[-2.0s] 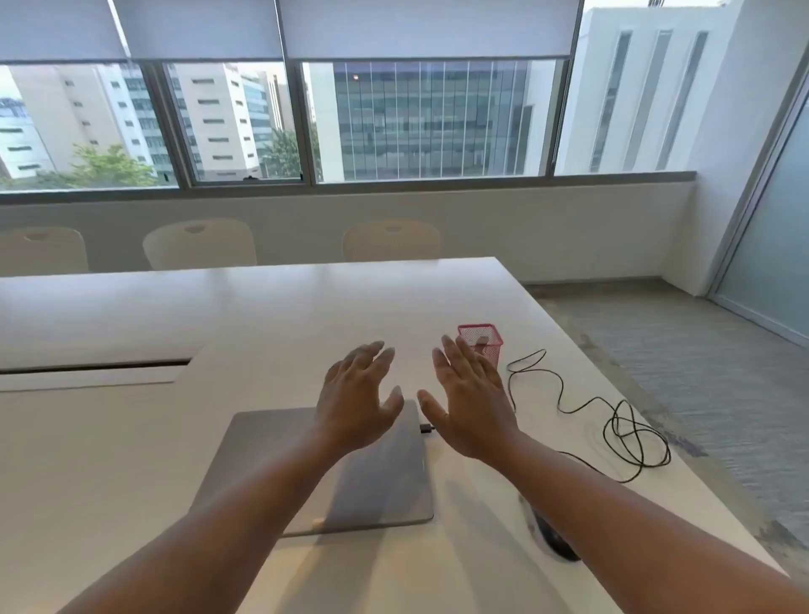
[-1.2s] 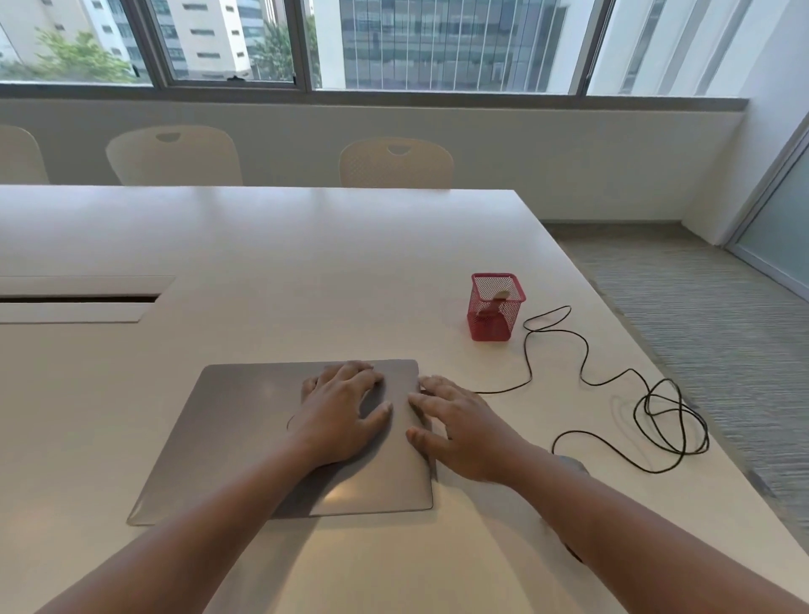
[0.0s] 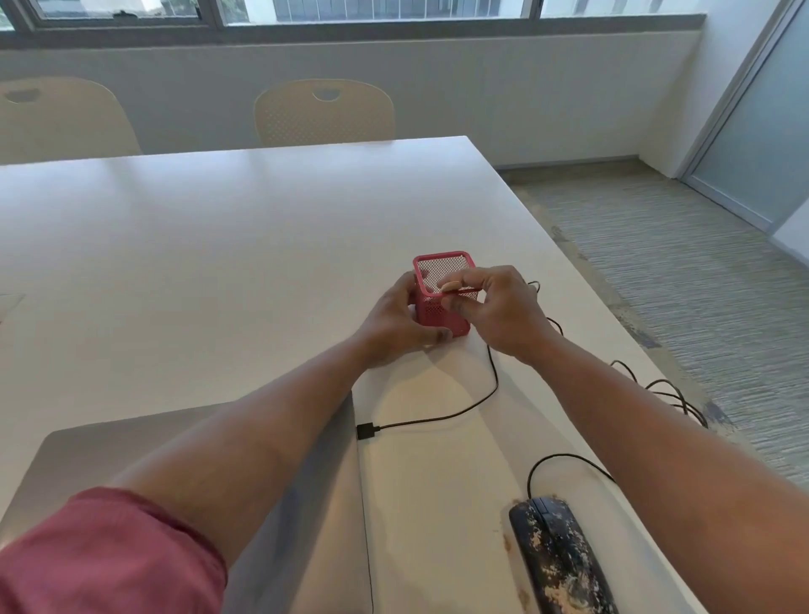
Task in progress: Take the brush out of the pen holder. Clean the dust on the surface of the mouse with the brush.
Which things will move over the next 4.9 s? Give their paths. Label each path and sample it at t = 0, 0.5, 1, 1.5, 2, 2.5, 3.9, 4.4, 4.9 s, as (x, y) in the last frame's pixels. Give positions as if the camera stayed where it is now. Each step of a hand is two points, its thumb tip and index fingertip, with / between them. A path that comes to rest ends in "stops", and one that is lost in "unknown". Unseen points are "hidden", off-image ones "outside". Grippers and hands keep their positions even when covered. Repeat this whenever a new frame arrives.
wooden brush with pink bristles: (442, 295) (452, 288) (498, 288) (629, 454) (739, 571) (768, 581) hidden hidden hidden
black wired mouse: (561, 562) (561, 562) (561, 562) (561, 562) (570, 585) (586, 590) hidden hidden hidden
left hand: (442, 343)/(431, 287) (442, 341)/(432, 293) (444, 347)/(387, 252) outside/(502, 437) outside/(536, 468) outside/(552, 483) unknown
right hand: (439, 294)/(436, 273) (466, 276)/(460, 270) (515, 289)/(509, 283) (655, 449)/(663, 458) (805, 552)/(803, 571) outside unknown

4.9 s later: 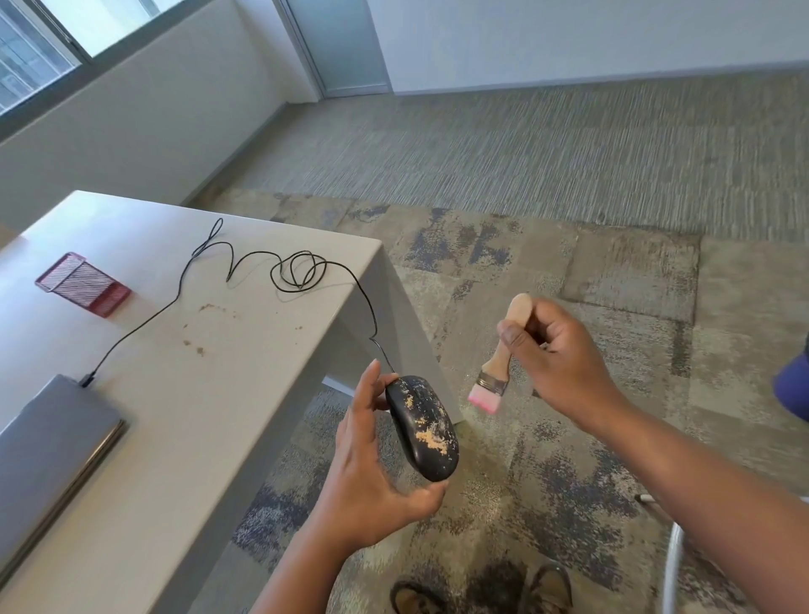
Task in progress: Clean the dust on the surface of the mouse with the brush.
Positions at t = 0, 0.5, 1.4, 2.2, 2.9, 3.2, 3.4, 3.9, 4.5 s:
wooden brush with pink bristles: (501, 357) (464, 355) (458, 374) (484, 356) (459, 391) (480, 388) (494, 370) (443, 401) (474, 398)
black wired mouse: (422, 428) (424, 430) (412, 421) (408, 423) (394, 411) (397, 411) stops
left hand: (448, 490)/(383, 365) (442, 489)/(381, 364) (437, 479)/(366, 357) (436, 486)/(363, 360) (432, 469)/(349, 352) (432, 470)/(353, 353) (432, 472)/(355, 353) (436, 470)/(356, 353) (437, 468)/(358, 351)
right hand: (504, 323)/(509, 332) (486, 336)/(477, 339) (476, 346)/(465, 358) (503, 330)/(492, 342) (477, 355)/(465, 372) (497, 356)/(488, 370) (508, 352)/(502, 358) (456, 378)/(447, 383) (480, 383)/(476, 389)

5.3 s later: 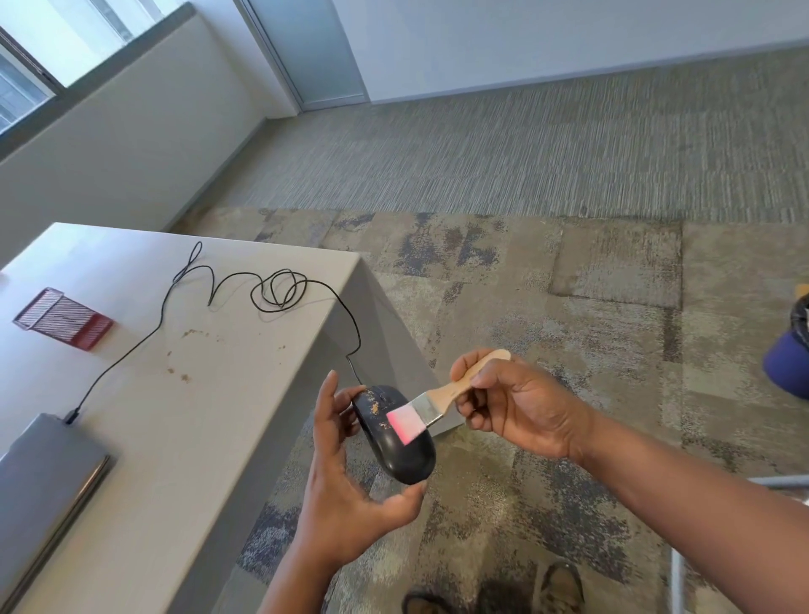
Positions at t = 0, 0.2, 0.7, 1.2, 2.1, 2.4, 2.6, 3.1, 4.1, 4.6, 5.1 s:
wooden brush with pink bristles: (446, 395) (466, 389) (419, 359) (425, 380) (439, 355) (422, 361) (422, 371) (446, 391) (438, 368) (458, 401) (443, 374)
left hand: (423, 488)/(344, 374) (421, 491)/(343, 376) (429, 505)/(343, 376) stops
right hand: (471, 388)/(455, 380) (485, 383)/(472, 376) (437, 358)/(424, 350) (440, 368)/(424, 368) (453, 342)/(447, 342) (433, 348)/(431, 351) (433, 357)/(428, 362) (459, 370)/(450, 375) (454, 355)/(446, 359) (470, 379)/(462, 386) (458, 357)/(447, 361)

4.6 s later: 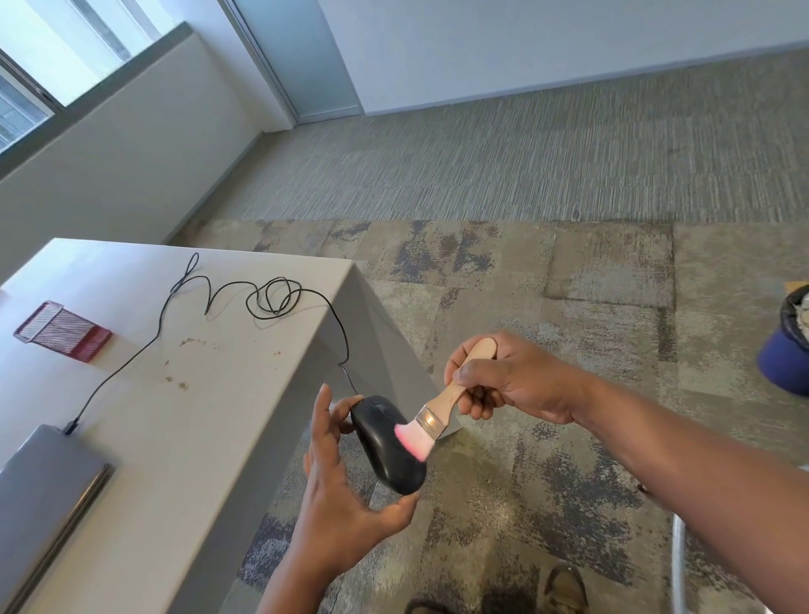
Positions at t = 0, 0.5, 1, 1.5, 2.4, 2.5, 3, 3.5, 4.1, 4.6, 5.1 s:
wooden brush with pink bristles: (446, 399) (431, 373) (408, 409) (399, 412) (404, 410) (413, 421) (426, 370) (419, 403) (413, 364) (455, 385) (414, 384)
black wired mouse: (388, 444) (393, 442) (392, 441) (393, 442) (397, 446) (398, 445) (393, 439) (391, 429) (391, 429) (382, 426) (390, 435)
left hand: (421, 506)/(332, 386) (421, 503)/(336, 379) (423, 497)/(326, 378) (423, 495)/(327, 375) (427, 499)/(331, 375) (428, 494)/(329, 374) (425, 487)/(321, 372) (422, 475)/(322, 360) (420, 474)/(317, 358) stops
right hand: (458, 377)/(450, 384) (445, 355)/(435, 360) (406, 383)/(409, 393) (405, 429)/(390, 421) (420, 419)/(404, 420) (431, 426)/(418, 430) (423, 369)/(421, 387) (407, 408)/(412, 407) (425, 361)/(409, 361) (457, 372)/(444, 385) (424, 373)/(410, 382)

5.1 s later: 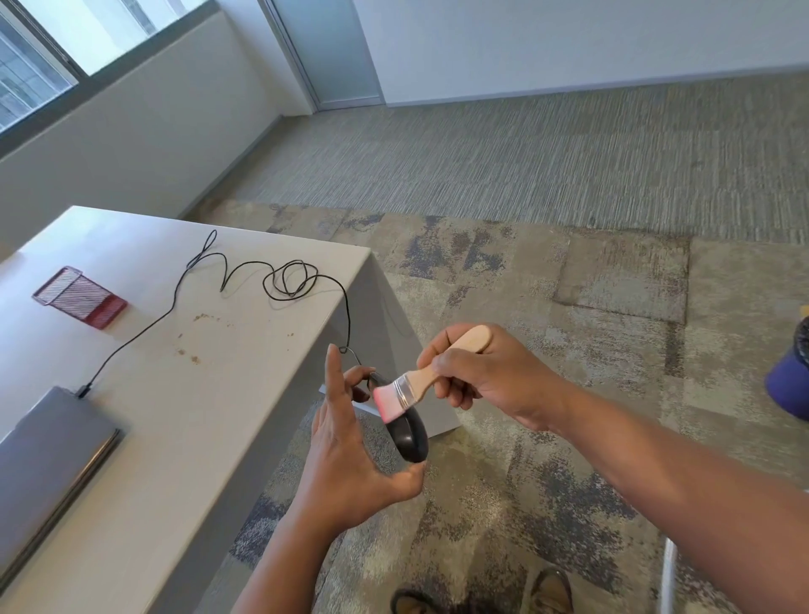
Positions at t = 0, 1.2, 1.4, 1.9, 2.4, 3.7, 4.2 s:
wooden brush with pink bristles: (429, 375) (435, 417) (448, 394) (425, 371) (428, 391) (424, 360) (452, 386)
black wired mouse: (401, 423) (386, 416) (385, 415) (396, 425) (398, 426) (403, 432) (388, 416)
left hand: (423, 468)/(332, 345) (421, 468)/(326, 345) (418, 464)/(322, 343) (422, 471)/(332, 347) (424, 474)/(335, 348) (427, 484)/(342, 353) (418, 466)/(328, 343)
right hand: (439, 365)/(424, 373) (446, 423)/(438, 426) (447, 390)/(439, 393) (431, 367)/(419, 370) (426, 374)/(416, 380) (430, 354)/(420, 358) (445, 377)/(439, 384)

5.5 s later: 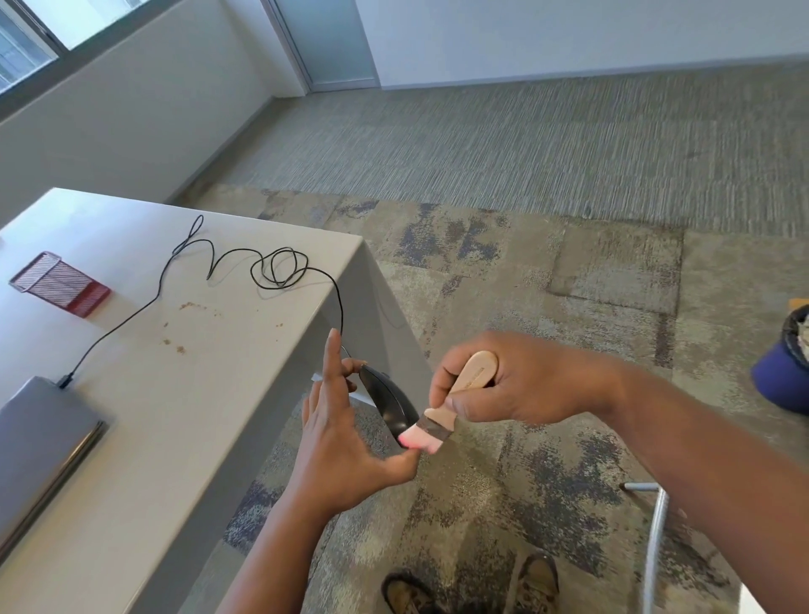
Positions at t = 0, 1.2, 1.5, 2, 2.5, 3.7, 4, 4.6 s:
wooden brush with pink bristles: (449, 406) (460, 384) (444, 420) (440, 406) (436, 401) (403, 337) (420, 329) (412, 326)
left hand: (420, 454)/(332, 330) (419, 466)/(334, 339) (431, 469)/(341, 340) (415, 483)/(337, 348) (420, 463)/(329, 344) (408, 461)/(323, 346) stops
right hand: (456, 403)/(445, 410) (451, 361)/(450, 385) (424, 393)/(435, 416) (421, 390)/(430, 409) (416, 383)/(430, 412) (415, 343)/(403, 335) (426, 335)/(416, 330) (418, 336)/(407, 330)

